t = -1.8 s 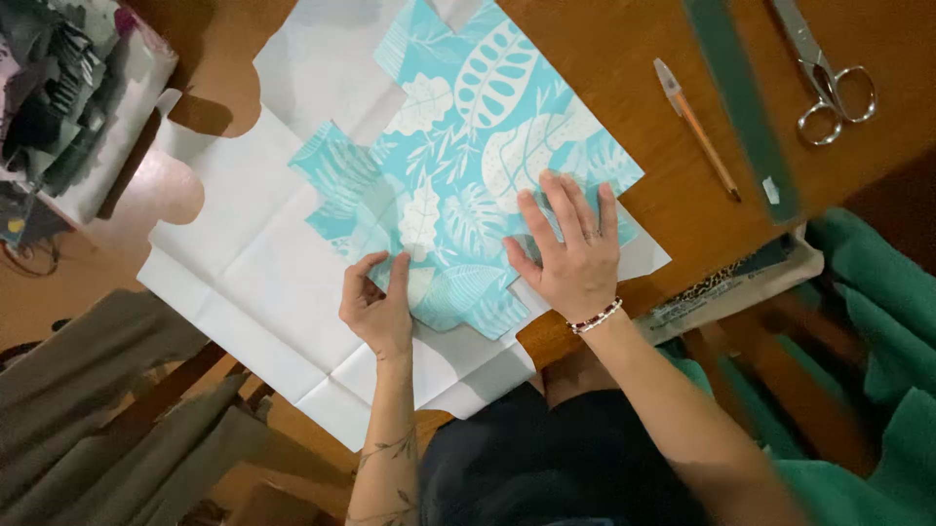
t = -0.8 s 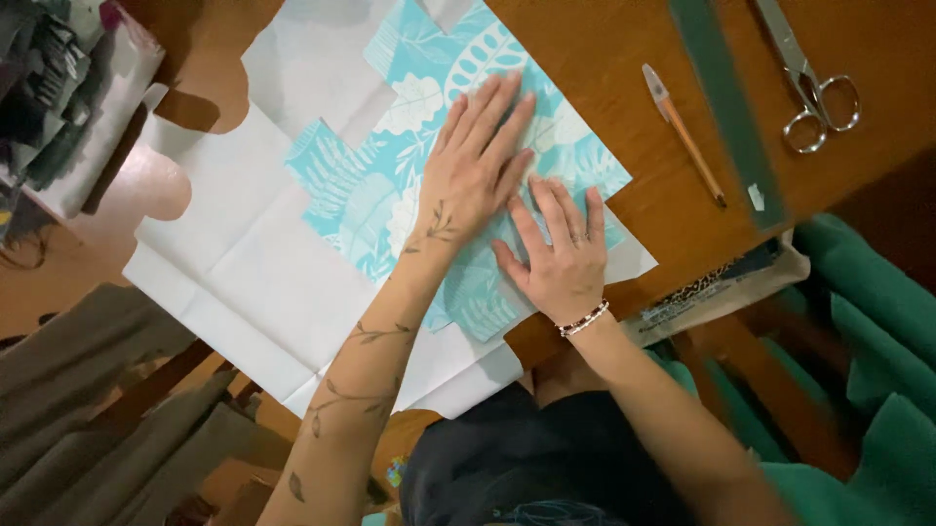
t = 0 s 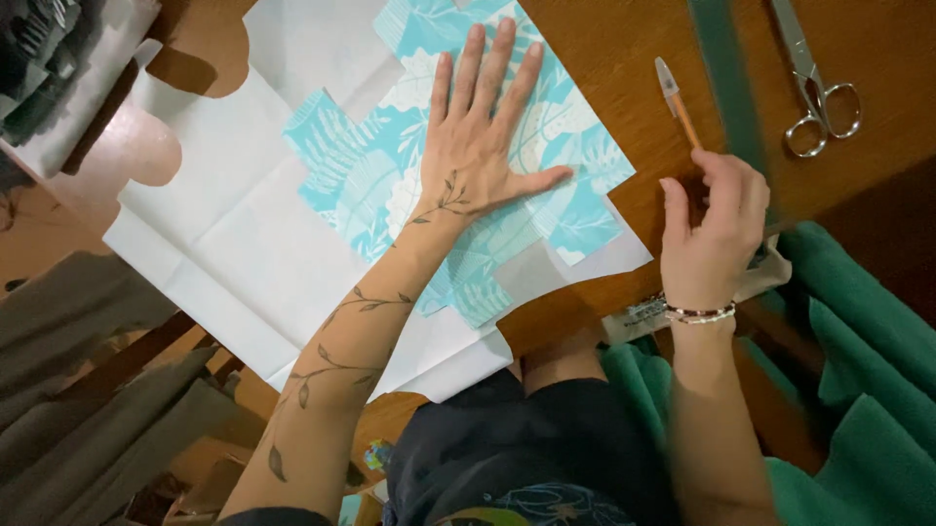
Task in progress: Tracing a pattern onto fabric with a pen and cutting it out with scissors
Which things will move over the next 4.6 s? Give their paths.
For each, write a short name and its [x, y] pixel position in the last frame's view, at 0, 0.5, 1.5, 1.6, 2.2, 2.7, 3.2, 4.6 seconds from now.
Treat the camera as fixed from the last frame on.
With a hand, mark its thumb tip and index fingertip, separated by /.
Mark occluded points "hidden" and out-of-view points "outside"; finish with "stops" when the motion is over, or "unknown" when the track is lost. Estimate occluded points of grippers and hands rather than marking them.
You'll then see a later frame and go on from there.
orange ballpoint pen with clear cap: [687, 129] [702, 160] outside outside [550, 28] [540, 20] [536, 18] outside
left hand: [580, 175]/[538, 51] [580, 181]/[538, 50] [519, 120]/[495, 24] [505, 117]/[484, 24] [513, 114]/[481, 9] [524, 113]/[487, 10] [522, 112]/[485, 10] [507, 98]/[475, 3]
right hand: [672, 174]/[696, 154] [697, 170]/[707, 163] outside outside [484, 15]/[491, 11] [488, 5]/[485, 8] [479, 5]/[482, 11] outside

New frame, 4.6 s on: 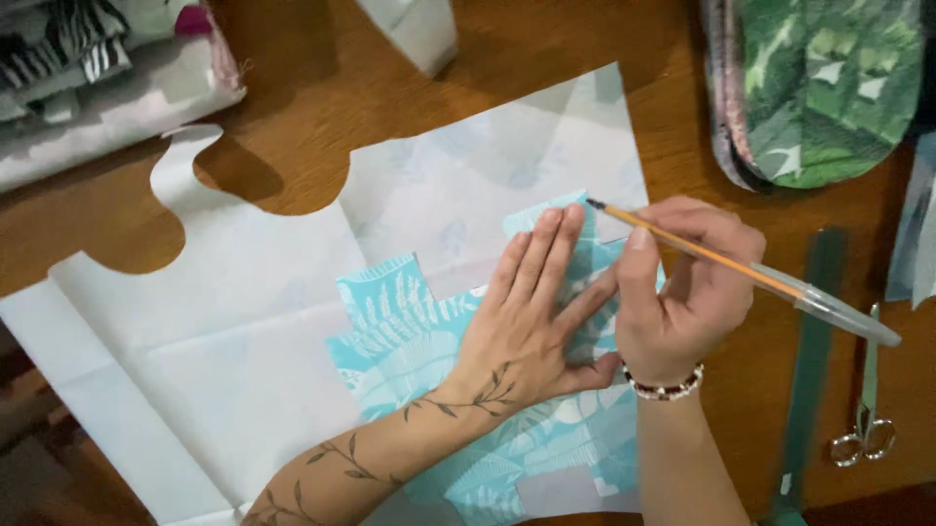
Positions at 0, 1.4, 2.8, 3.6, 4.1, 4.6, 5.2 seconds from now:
orange ballpoint pen with clear cap: [740, 269] [654, 276] [609, 294] [694, 280] [695, 285] [707, 293] [693, 323]
left hand: [628, 356]/[629, 256] [626, 376]/[613, 250] [630, 383]/[600, 246] [627, 369]/[603, 236] [622, 375]/[591, 229] stops
right hand: [650, 228]/[672, 225] [590, 227]/[598, 227] [549, 242]/[546, 250] [630, 226]/[639, 229] [632, 228]/[637, 233] [632, 255]/[644, 250] [634, 273]/[654, 272]

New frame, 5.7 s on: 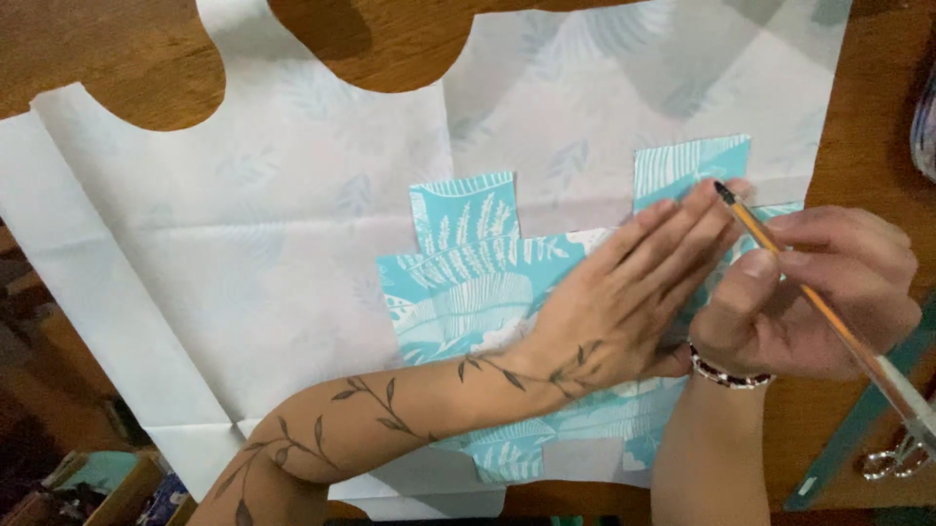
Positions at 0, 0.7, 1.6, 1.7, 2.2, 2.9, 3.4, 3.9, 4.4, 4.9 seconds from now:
orange ballpoint pen with clear cap: [829, 314] [760, 323] [743, 302] [740, 298] [789, 267] [816, 223] [817, 241] [768, 331] [746, 337] [701, 342]
left hand: [710, 359]/[739, 221] [702, 346]/[722, 229] [699, 369]/[725, 267] [701, 365]/[723, 268] [692, 354]/[722, 253] [625, 402]/[664, 294] [602, 405]/[642, 308] [600, 401]/[641, 307] [599, 399]/[640, 306] [600, 402]/[631, 302]
right hand: [765, 250]/[786, 258] [667, 258]/[664, 256] [664, 227]/[677, 230] [666, 233]/[673, 224] [719, 209]/[711, 219] [776, 208]/[805, 201] [781, 220]/[790, 224] [682, 268]/[684, 269] [658, 270]/[664, 272] [615, 278]/[615, 280]

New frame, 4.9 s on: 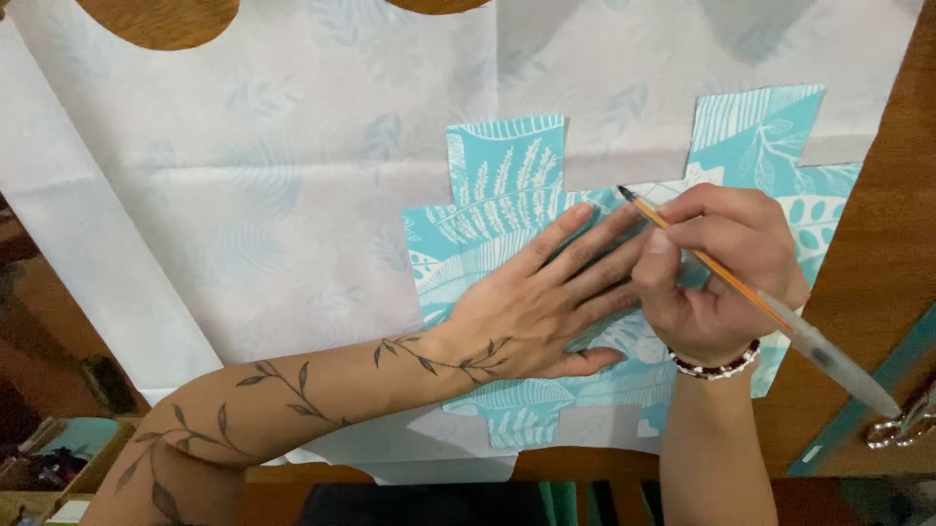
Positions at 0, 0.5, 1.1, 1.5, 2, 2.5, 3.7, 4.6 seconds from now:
orange ballpoint pen with clear cap: [755, 298] [704, 300] [796, 287] [800, 277] [815, 266] [672, 230] [639, 176] [639, 166]
left hand: [627, 363]/[669, 260] [626, 367]/[646, 263] [628, 364]/[681, 263] [629, 367]/[684, 267] [580, 322]/[595, 209] [576, 322]/[565, 189] stops
right hand: [664, 231]/[658, 235] [621, 241]/[629, 236] [705, 226]/[702, 240] [720, 230]/[755, 235] [746, 232]/[779, 229] [549, 175]/[554, 173] [528, 144]/[545, 140] [523, 143]/[545, 137]

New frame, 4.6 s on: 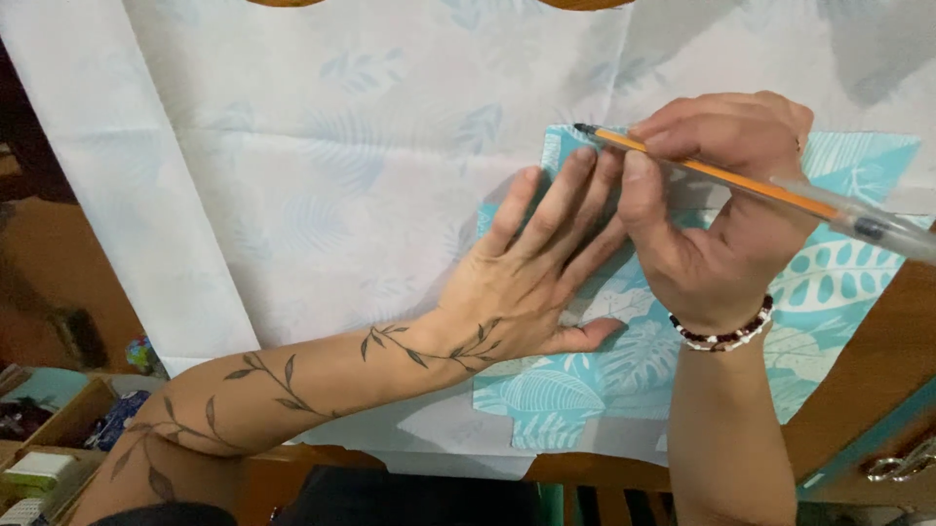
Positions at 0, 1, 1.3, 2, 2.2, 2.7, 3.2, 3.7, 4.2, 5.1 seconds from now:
orange ballpoint pen with clear cap: [763, 190] [822, 184] [821, 209] [792, 292] [792, 307] [795, 321] [865, 246] [815, 225] [688, 234] [677, 226]
left hand: [627, 332]/[635, 195] [627, 322]/[650, 188] [630, 331]/[637, 176] [614, 330]/[640, 166] [614, 330]/[640, 166] [615, 327]/[640, 166] [612, 308]/[666, 205] [637, 309]/[652, 202] [623, 300]/[630, 199] [623, 297]/[626, 203]
right hand: [636, 150]/[659, 146] [736, 157]/[759, 151] [736, 165]/[743, 168] [692, 208]/[699, 200] [691, 217]/[696, 222] [692, 240]/[692, 239] [840, 230]/[855, 227] [808, 226]/[790, 222] [597, 178]/[608, 174] [596, 169]/[602, 172]

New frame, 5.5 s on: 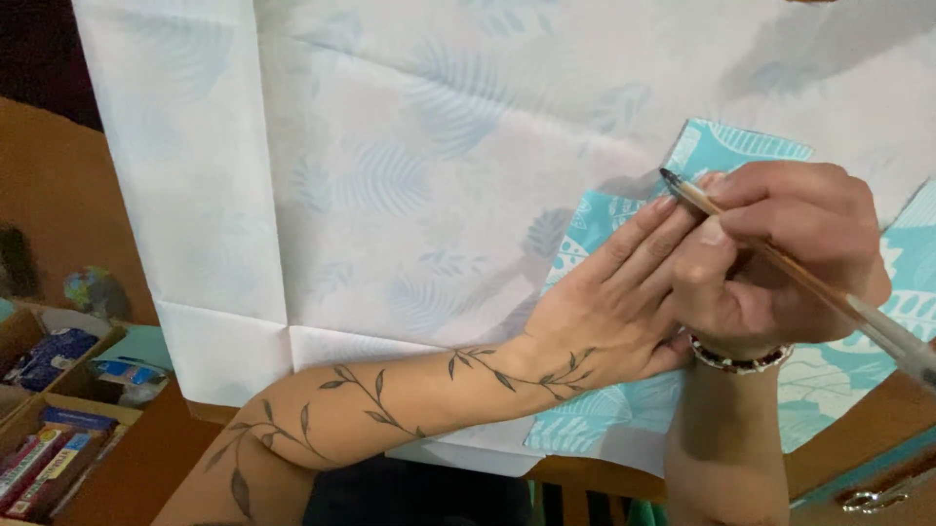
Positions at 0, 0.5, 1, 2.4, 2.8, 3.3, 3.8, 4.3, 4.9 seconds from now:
orange ballpoint pen with clear cap: [807, 281] [806, 285] [799, 299] [740, 337] [801, 276] outside [934, 475] outside outside
left hand: [706, 326]/[728, 237] [707, 324]/[726, 234] [704, 323]/[725, 233] [727, 317]/[750, 223] [716, 332]/[757, 233] [749, 353]/[774, 233] [722, 332]/[779, 240] [755, 449]/[792, 461] [741, 483]/[787, 454]
right hand: [721, 213]/[724, 219] [725, 211]/[732, 220] [715, 216]/[721, 226] [661, 238]/[649, 254] [866, 309]/[775, 235] [915, 405]/[856, 392] [904, 465]/[868, 441] outside [810, 521]/outside

